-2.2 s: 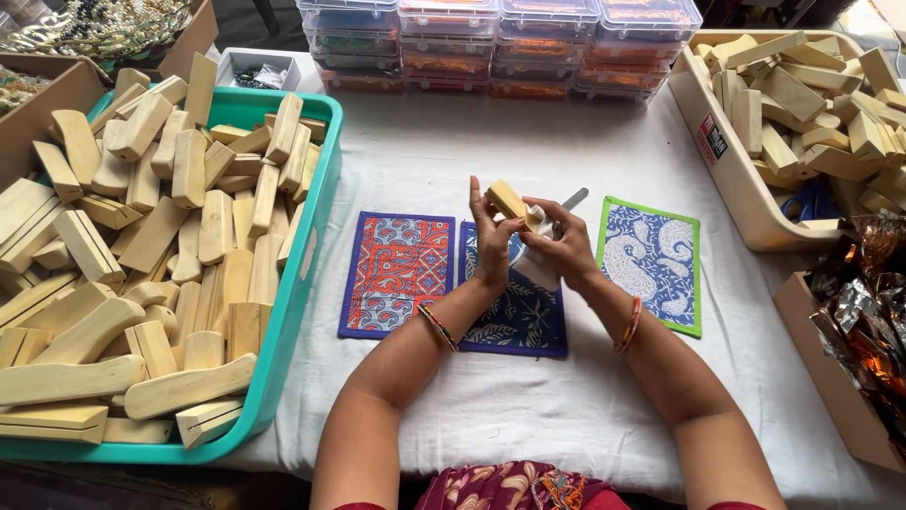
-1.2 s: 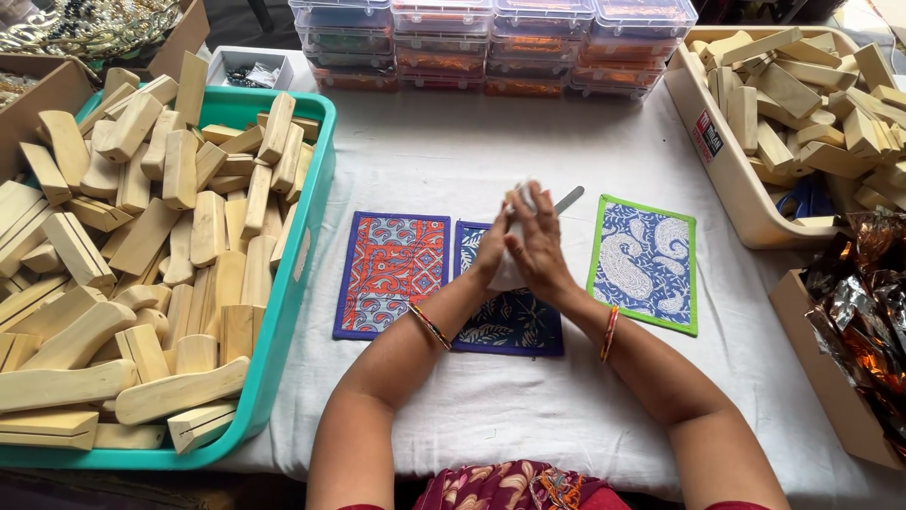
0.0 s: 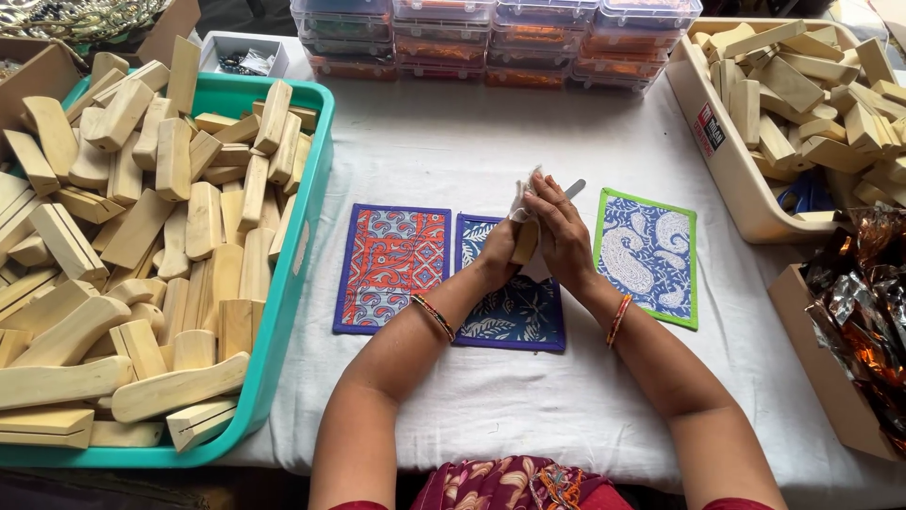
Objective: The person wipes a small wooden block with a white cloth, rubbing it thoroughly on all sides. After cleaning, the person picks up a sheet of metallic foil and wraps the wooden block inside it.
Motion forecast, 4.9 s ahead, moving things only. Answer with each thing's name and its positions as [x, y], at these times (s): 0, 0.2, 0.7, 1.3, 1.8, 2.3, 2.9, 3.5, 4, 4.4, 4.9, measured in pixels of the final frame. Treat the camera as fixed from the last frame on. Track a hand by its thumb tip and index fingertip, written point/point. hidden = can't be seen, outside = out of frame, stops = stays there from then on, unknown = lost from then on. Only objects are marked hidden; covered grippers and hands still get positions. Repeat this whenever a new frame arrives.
small wooden block: [527, 238] [519, 209] [528, 237] [526, 224] [526, 227] [524, 226] [516, 211] stops
white wiping cloth: [527, 215] [495, 223] [538, 204] [528, 216] [527, 217] [529, 209] [511, 236] [509, 240] [518, 236] [512, 236] [508, 238]
left hand: [522, 206]/[543, 208] [498, 199]/[526, 214] [520, 206]/[545, 206] [515, 205]/[539, 206] [518, 207]/[543, 212] [515, 206]/[539, 204] [498, 203]/[515, 180] [505, 206]/[524, 185] [512, 207]/[529, 187] [512, 207]/[533, 189] [506, 204]/[521, 180]
right hand: [537, 213]/[525, 193] [504, 246]/[488, 231] [536, 212]/[543, 203] [518, 231]/[525, 226] [517, 236]/[522, 231] [524, 225]/[527, 215] [502, 257]/[505, 249] [498, 259]/[503, 251] [514, 245]/[514, 236] [505, 256]/[503, 244] [491, 270]/[493, 256]

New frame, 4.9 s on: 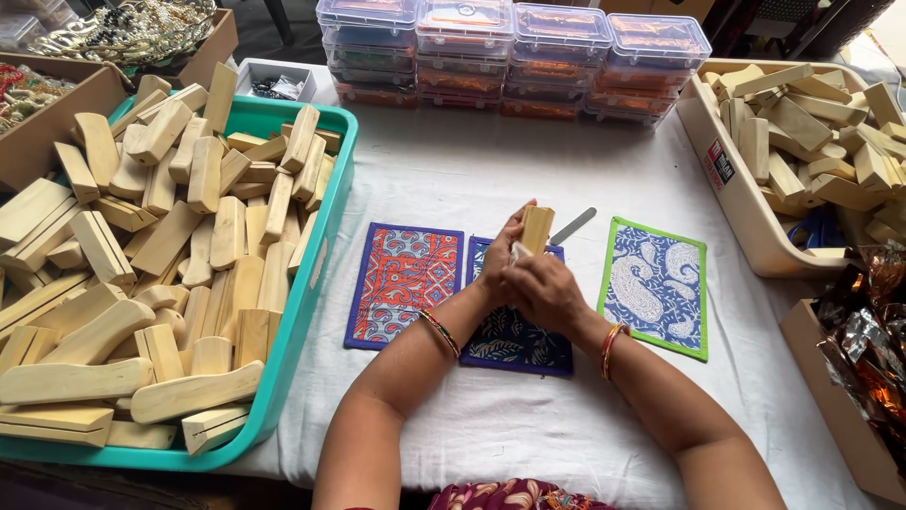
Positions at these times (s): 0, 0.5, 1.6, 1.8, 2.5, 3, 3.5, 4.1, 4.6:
small wooden block: [534, 234] [547, 231] [531, 220] [538, 228] [523, 213] [526, 233] [539, 236] [559, 238] [539, 212]
white wiping cloth: [520, 258] [528, 263] [510, 243] [531, 273] [546, 261] [531, 208] [542, 208] [578, 221] [514, 226]
left hand: [518, 225]/[534, 202] [530, 228]/[551, 214] [498, 222]/[531, 221] [524, 225]/[545, 214] [509, 214]/[487, 199] [515, 217]/[540, 206] [531, 224]/[552, 223] [544, 230]/[564, 223] [515, 222]/[537, 220]
right hand: [503, 289]/[504, 275] [518, 267]/[514, 256] [491, 286]/[494, 232] [527, 244]/[545, 199] [550, 236]/[542, 225] [518, 265]/[533, 218] [539, 254]/[565, 201] [608, 206]/[592, 194] [514, 259]/[515, 222]

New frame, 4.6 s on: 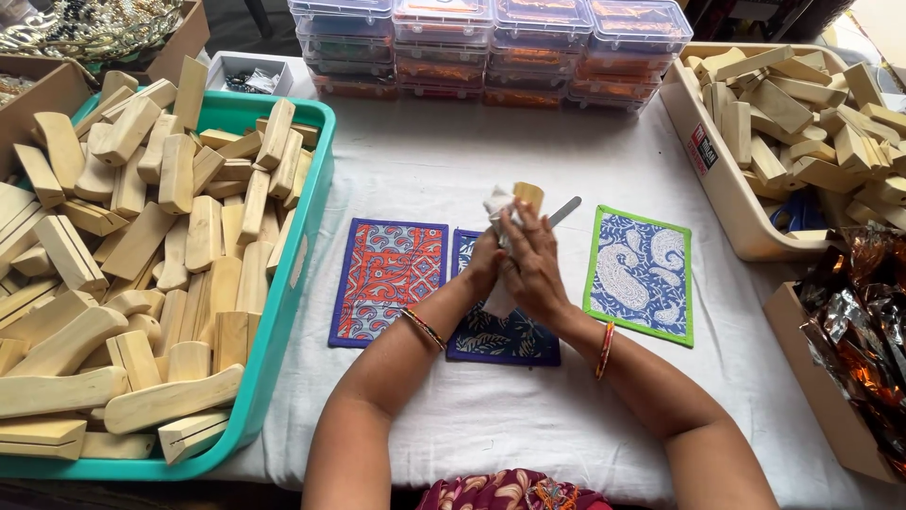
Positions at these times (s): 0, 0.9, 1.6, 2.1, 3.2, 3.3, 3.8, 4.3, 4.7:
small wooden block: [525, 205] [551, 228] [549, 253] [550, 251] [497, 211] [502, 207] [529, 212] [543, 246] [526, 205]
white wiping cloth: [501, 220] [541, 254] [568, 235] [567, 246] [474, 291] [489, 283] [488, 253] [582, 227] [494, 287]
left hand: [501, 215]/[524, 213] [533, 232]/[553, 227] [545, 238]/[562, 232] [548, 239]/[567, 235] [479, 206]/[491, 195] [483, 204]/[496, 192] [506, 218]/[532, 220] [537, 233]/[554, 227] [503, 214]/[529, 211]
right hand: [502, 253]/[502, 215] [566, 218]/[569, 207] [567, 211]/[574, 208] [567, 216]/[573, 219] [483, 287]/[475, 255] [494, 275]/[479, 255] [493, 263]/[497, 218] [570, 209]/[594, 175] [502, 256]/[505, 215]

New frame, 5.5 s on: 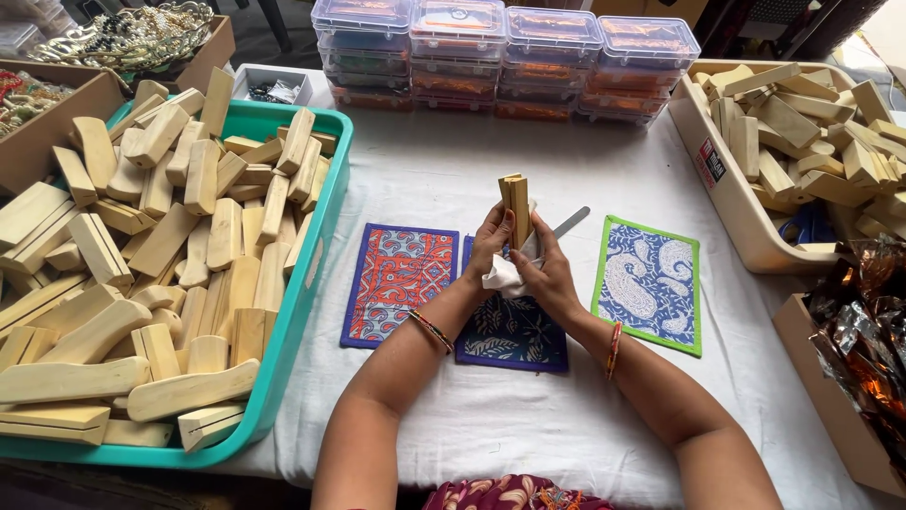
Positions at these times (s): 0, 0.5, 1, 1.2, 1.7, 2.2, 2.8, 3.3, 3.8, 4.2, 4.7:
small wooden block: [515, 210] [549, 237] [532, 212] [550, 220] [553, 228] [532, 268] [548, 255] [542, 271] [528, 221] [531, 233] [513, 246]
white wiping cloth: [507, 273] [544, 286] [506, 280] [510, 304] [526, 224] [564, 195] [573, 212] [547, 235] [508, 228] [545, 213] [525, 209]
left hand: [508, 212]/[519, 198] [544, 239]/[546, 210] [511, 222]/[545, 219] [526, 220]/[551, 225] [534, 230]/[563, 234] [531, 234]/[555, 239] [540, 238]/[559, 246] [541, 243]/[561, 256] [509, 224]/[536, 230] [522, 232]/[540, 221] [510, 222]/[536, 219]
right hand: [513, 253]/[532, 213] [543, 247]/[550, 222] [510, 259]/[527, 215] [503, 258]/[512, 209] [508, 258]/[511, 231] [538, 226]/[548, 194] [581, 203]/[574, 210] [543, 220]/[549, 228] [495, 264]/[490, 234] [518, 245]/[534, 209] [513, 249]/[513, 216]

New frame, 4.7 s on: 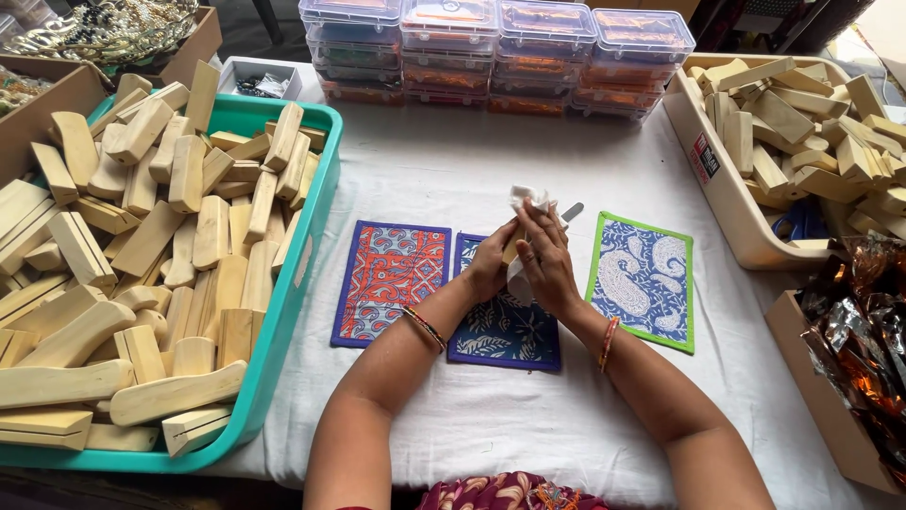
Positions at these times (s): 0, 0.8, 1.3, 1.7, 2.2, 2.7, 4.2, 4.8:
small wooden block: [515, 244] [521, 253] [524, 246] [528, 241] [532, 234] [524, 234] [519, 217] [516, 216]
white wiping cloth: [528, 207] [517, 257] [526, 259] [518, 261] [551, 249] [530, 247] [537, 223] [545, 222]
right hand: [515, 247]/[516, 213] [525, 237]/[543, 197] [532, 238]/[546, 201] [524, 241]/[537, 198] [561, 235]/[558, 227] [526, 245]/[523, 229] [510, 264]/[505, 243] [504, 283]/[498, 249]

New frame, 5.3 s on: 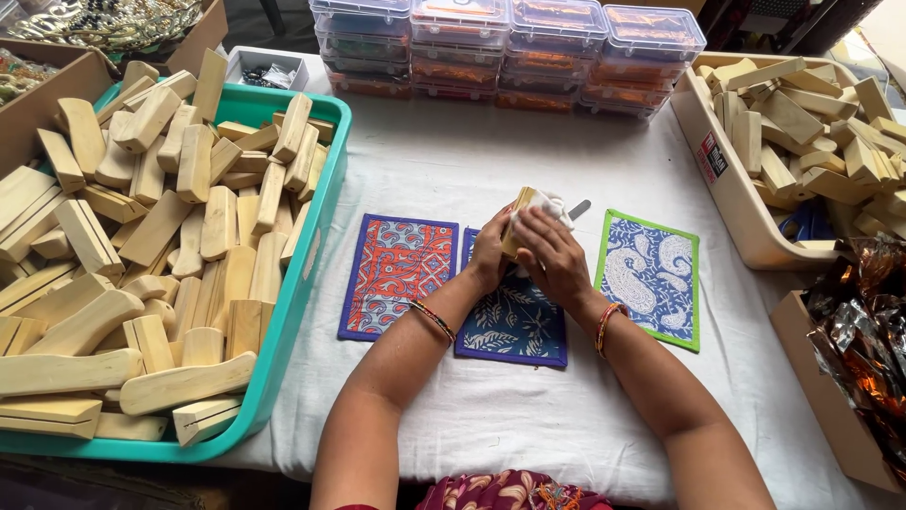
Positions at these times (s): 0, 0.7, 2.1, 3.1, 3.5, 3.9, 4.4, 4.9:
left hand: [506, 212]/[527, 205] [501, 208]/[520, 198] [484, 201]/[530, 201] [485, 203]/[530, 195] stops
right hand: [518, 248]/[520, 216] [518, 245]/[519, 218] [510, 255]/[516, 215] [502, 262]/[503, 232] [509, 254]/[512, 225] [499, 268]/[502, 234] [515, 244]/[525, 207] [507, 257]/[509, 217]

